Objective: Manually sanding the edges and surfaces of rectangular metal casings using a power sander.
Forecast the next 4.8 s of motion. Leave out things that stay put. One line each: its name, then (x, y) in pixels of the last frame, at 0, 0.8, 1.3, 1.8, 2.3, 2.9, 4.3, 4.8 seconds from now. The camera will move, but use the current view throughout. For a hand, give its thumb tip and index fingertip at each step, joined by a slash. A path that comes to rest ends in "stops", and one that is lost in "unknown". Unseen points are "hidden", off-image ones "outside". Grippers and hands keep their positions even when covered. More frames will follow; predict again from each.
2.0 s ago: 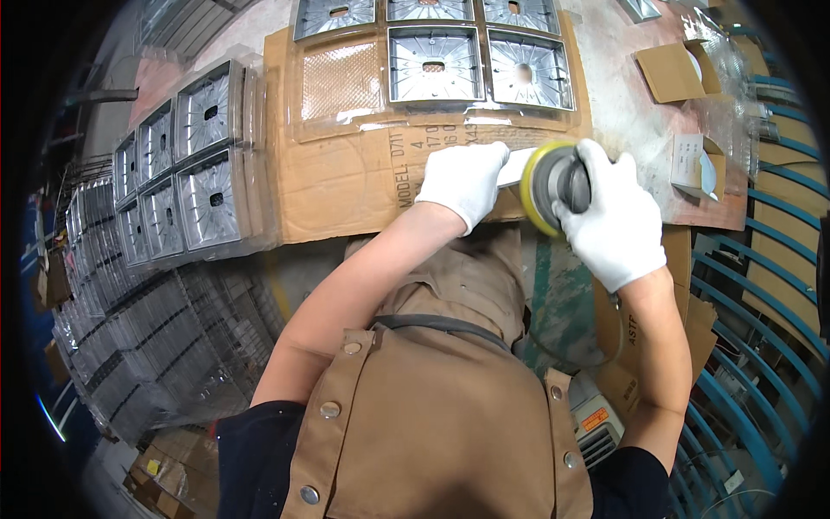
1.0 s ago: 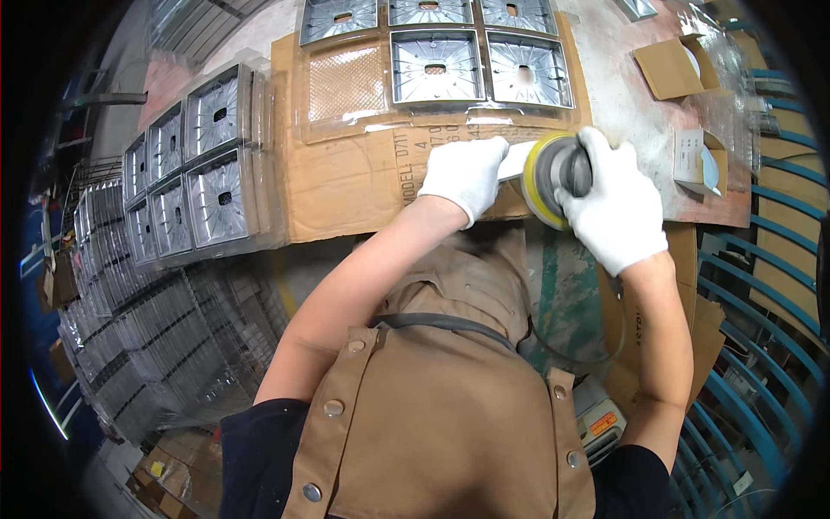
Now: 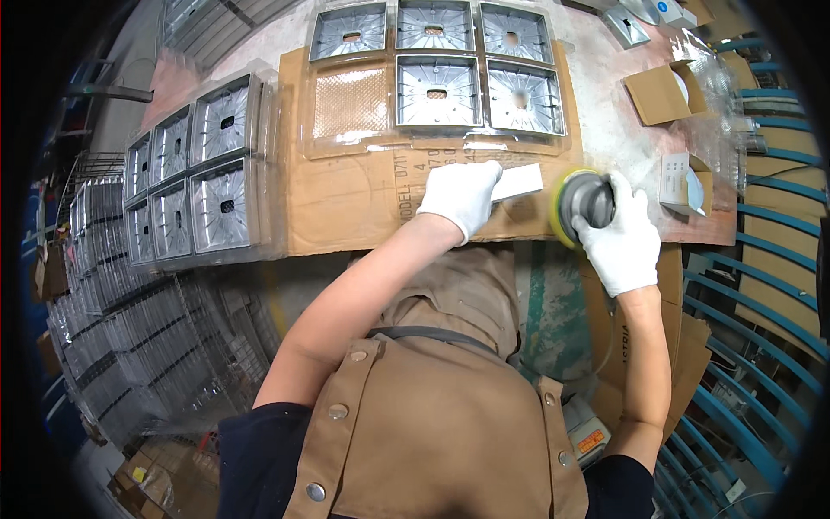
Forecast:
power sander with yellow pad: (584, 208) (576, 207) (566, 199) (561, 195) (569, 195) (541, 179) (498, 223) (468, 224)
square metal casing: (503, 186) (501, 190) (501, 186) (498, 183) (521, 190) (491, 190) (492, 187) (504, 177)
left hand: (497, 196)/(487, 184) (506, 202)/(487, 190) (503, 197)/(486, 181) (505, 194)/(484, 178) (498, 212)/(491, 198) (463, 203)/(463, 196) (472, 200)/(466, 192) (469, 196)/(468, 193)
right hand: (581, 214)/(605, 170) (573, 213)/(610, 184) (558, 204)/(590, 178) (558, 196)/(588, 175) (557, 199)/(589, 176) (545, 194)/(564, 134) (509, 242)/(505, 193) (485, 246)/(470, 193)

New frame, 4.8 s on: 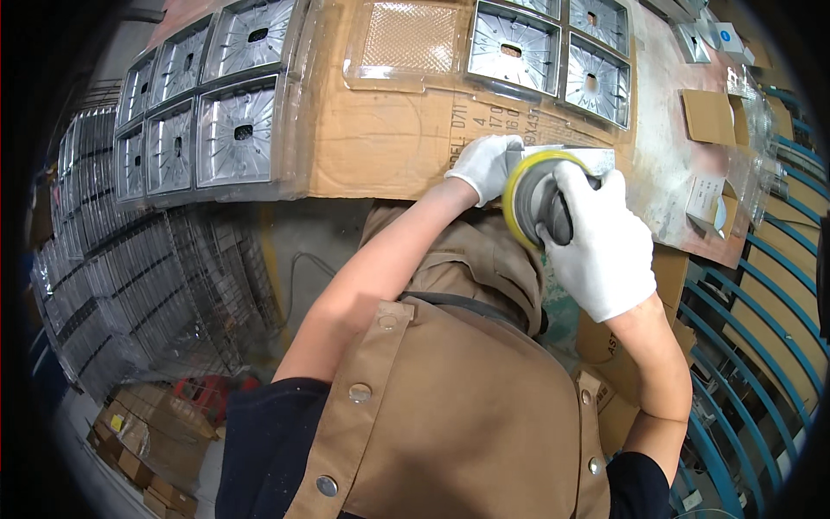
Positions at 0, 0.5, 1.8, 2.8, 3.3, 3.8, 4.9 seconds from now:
power sander with yellow pad: (545, 202) (544, 211) (544, 196) (593, 181) (572, 200) (552, 196) (615, 174)
square metal casing: (560, 154) (559, 159) (576, 159) (539, 170) (539, 166) hidden (528, 174)
right hand: (554, 229)/(558, 173) (560, 242)/(566, 185) (559, 226)/(566, 169) (595, 198)/(622, 146) (582, 226)/(600, 167) (563, 223)/(571, 165) (604, 189)/(627, 153)

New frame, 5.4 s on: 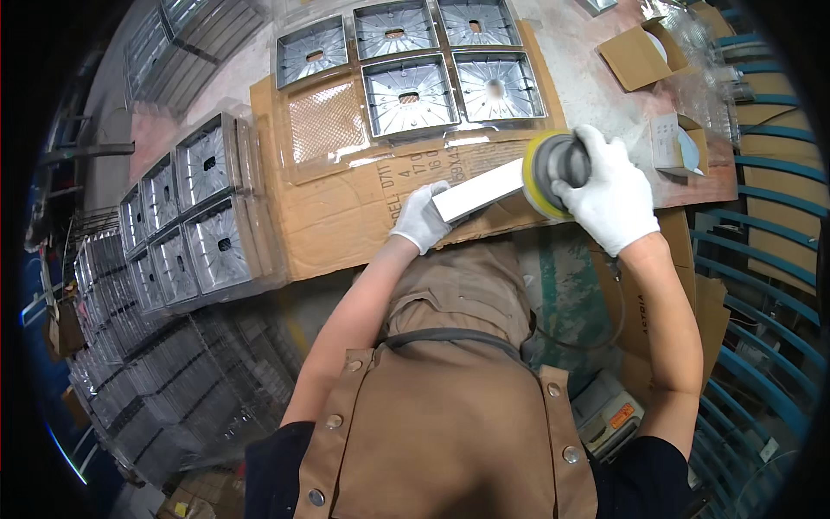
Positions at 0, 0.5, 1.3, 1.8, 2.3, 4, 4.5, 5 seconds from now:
power sander with yellow pad: (559, 171) (535, 214) (545, 196) (542, 191) (574, 222) (489, 200) (536, 158) (538, 149)
square metal casing: (484, 192) (486, 194) (489, 191) (487, 190) (494, 187) (459, 198) (494, 184) (496, 185)
right hand: (564, 187)/(576, 133) (545, 232)/(549, 177) (553, 211)/(561, 157) (551, 203)/(561, 149) (573, 233)/(587, 178) (510, 222)/(499, 170) (545, 158)/(550, 105) (541, 142)/(538, 89)

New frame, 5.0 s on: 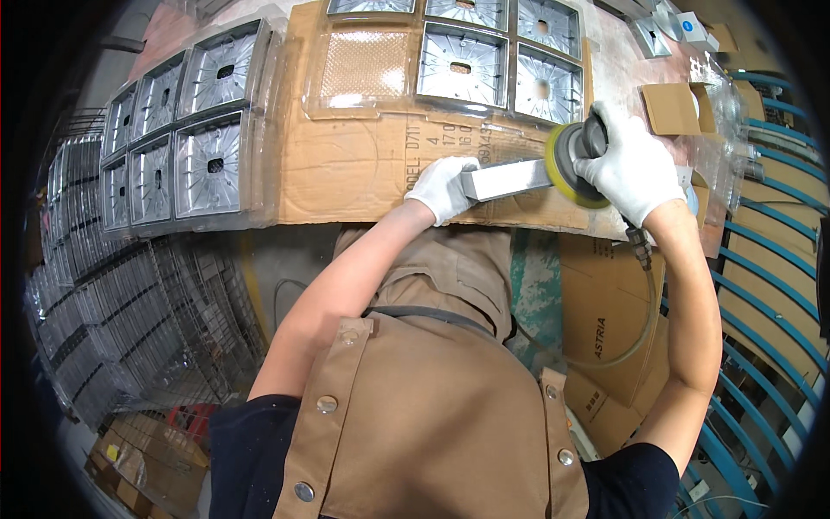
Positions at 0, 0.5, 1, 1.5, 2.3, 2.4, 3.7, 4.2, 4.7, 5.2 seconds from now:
power sander with yellow pad: (581, 160) (591, 151) (539, 161) (556, 155) (539, 171) (542, 168) (524, 164) (586, 186) (583, 192) (587, 197)
square metal casing: (514, 179) (518, 178) (501, 179) (512, 177) (491, 179) (492, 179) (474, 179) (500, 174) (514, 174) (477, 170)
left hand: (469, 166)/(474, 170) (482, 188)/(479, 180) (486, 191)/(484, 179) (483, 186)/(483, 177) (488, 193)/(483, 181) (488, 193)/(483, 181) (482, 191)/(477, 179) (463, 169)/(468, 174) (504, 198)/(504, 160) (439, 172)/(443, 171)
right hand: (587, 154)/(599, 108) (591, 132)/(600, 119) (543, 167)/(546, 110) (555, 152)/(564, 103) (544, 196)/(549, 135) (546, 195)/(551, 133) (529, 187)/(542, 124) (582, 186)/(620, 165) (580, 191)/(611, 177) (585, 191)/(617, 180)

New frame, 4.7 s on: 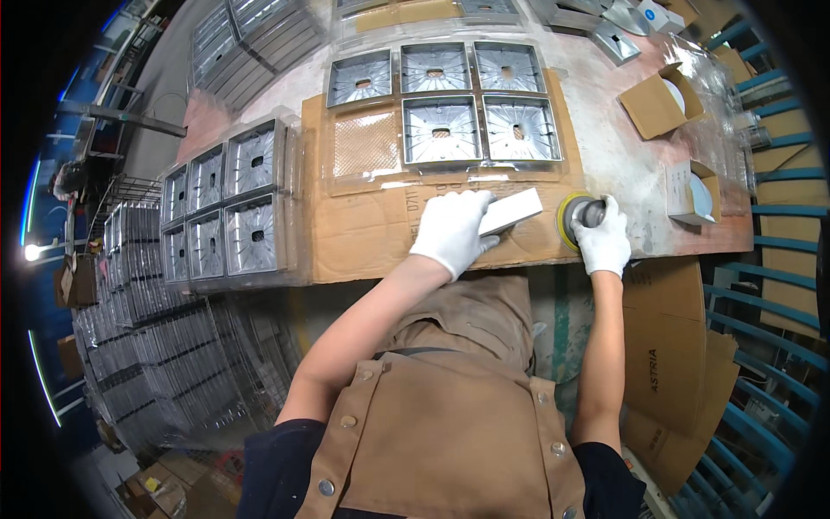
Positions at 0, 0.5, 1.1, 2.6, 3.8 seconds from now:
power sander with yellow pad: (582, 219) (589, 223) (587, 221) (506, 192) (517, 184)
square metal casing: (499, 215) (479, 220) (483, 216) (475, 216) (471, 214)
left hand: (494, 239)/(488, 205) (445, 228)/(449, 226) (447, 214)/(454, 218) (441, 203)/(454, 204) (467, 235)/(454, 218)
right hand: (579, 219)/(607, 197) (584, 217)/(614, 198) (581, 218)/(613, 196) (510, 202)/(512, 152) (528, 196)/(527, 137)

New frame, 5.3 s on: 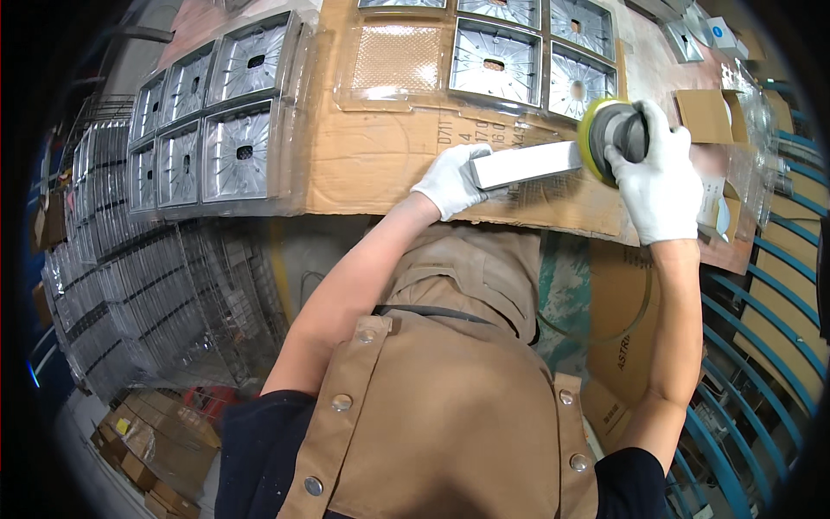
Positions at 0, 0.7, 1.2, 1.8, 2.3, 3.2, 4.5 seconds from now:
power sander with yellow pad: (615, 140) (505, 156) (626, 176) (605, 175) (597, 181) (604, 190) (605, 191)
square metal casing: (525, 166) (522, 164) (520, 163) (516, 161) (489, 177) (496, 176) (522, 182)
left hand: (486, 152)/(496, 149) (505, 179)/(508, 156) (484, 164)/(492, 153) (494, 186)/(483, 162) (476, 210)/(475, 206) (488, 199)/(485, 200) (445, 162)/(455, 160)
right hand: (615, 147)/(638, 101) (515, 182)/(515, 118) (623, 179)/(659, 154) (603, 195)/(639, 170) (590, 187)/(629, 163) (600, 188)/(645, 174) (532, 219)/(537, 202)

